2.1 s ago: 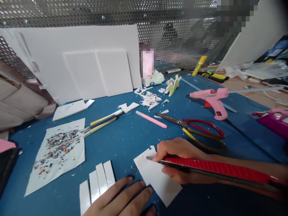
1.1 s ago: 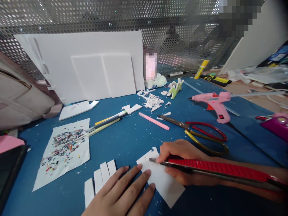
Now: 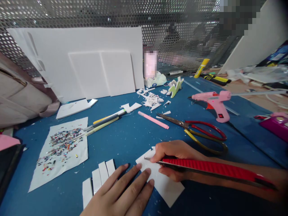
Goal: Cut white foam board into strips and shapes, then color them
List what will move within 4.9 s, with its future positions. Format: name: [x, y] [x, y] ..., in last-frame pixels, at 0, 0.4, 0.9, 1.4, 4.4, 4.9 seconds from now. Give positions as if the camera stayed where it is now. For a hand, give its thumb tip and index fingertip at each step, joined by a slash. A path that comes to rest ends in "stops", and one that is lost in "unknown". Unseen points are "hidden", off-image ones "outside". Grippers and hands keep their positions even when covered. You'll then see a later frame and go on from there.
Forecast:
red utility knife: [212, 169] [217, 168] [221, 161] [220, 152] [220, 147] [219, 148]
small white foam board piece: [160, 176] [160, 177] [160, 176] hidden hidden [142, 159]
right hand: [160, 177]/[155, 165] [163, 169]/[157, 164] [170, 166]/[165, 165] [168, 165]/[163, 159] [183, 163]/[173, 174] [168, 148]/[164, 155]

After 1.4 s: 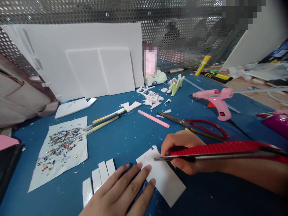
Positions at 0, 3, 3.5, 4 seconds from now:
red utility knife: [223, 151] [223, 146] [223, 147] [223, 169]
small white foam board piece: hidden hidden [142, 158] [153, 169]
right hand: [169, 165]/[164, 159] [185, 164]/[175, 174] [169, 148]/[165, 154] [166, 167]/[168, 165]

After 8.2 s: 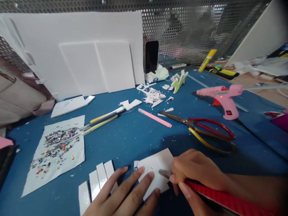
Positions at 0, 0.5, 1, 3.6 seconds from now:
red utility knife: [225, 202] [226, 201] [241, 183] [231, 163]
right hand: [175, 182]/[185, 192] [176, 183]/[186, 196] [175, 169]/[177, 170] [169, 162]/[168, 161]

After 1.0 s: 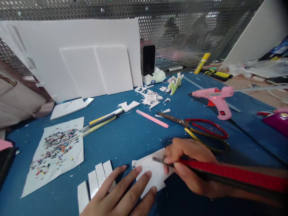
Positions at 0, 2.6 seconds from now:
red utility knife: [227, 176] [220, 160]
right hand: [170, 166]/[171, 168] [164, 160]/[164, 159]

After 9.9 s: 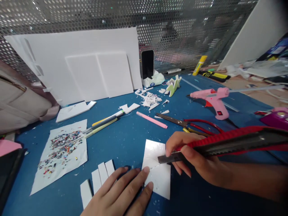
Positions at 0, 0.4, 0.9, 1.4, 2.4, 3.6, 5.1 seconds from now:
red utility knife: [227, 144] [248, 181] [214, 183] [215, 185] [229, 173] [228, 183] [221, 155]
small white foam board piece: [156, 169] [144, 159] [136, 148] [150, 160] [153, 171] [152, 177] [150, 183]
left hand: [139, 200]/[153, 186] [127, 170]/[124, 144] [136, 152]/[136, 149] [154, 171]/[150, 160] [146, 166]/[150, 175] [156, 172]/[150, 172] [135, 178]/[137, 178]
right hand: [181, 149]/[169, 156] [194, 173]/[169, 164] [171, 160]/[170, 149] [155, 171]/[155, 164] [166, 155]/[161, 150] [160, 168]/[165, 167] [173, 151]/[160, 161]

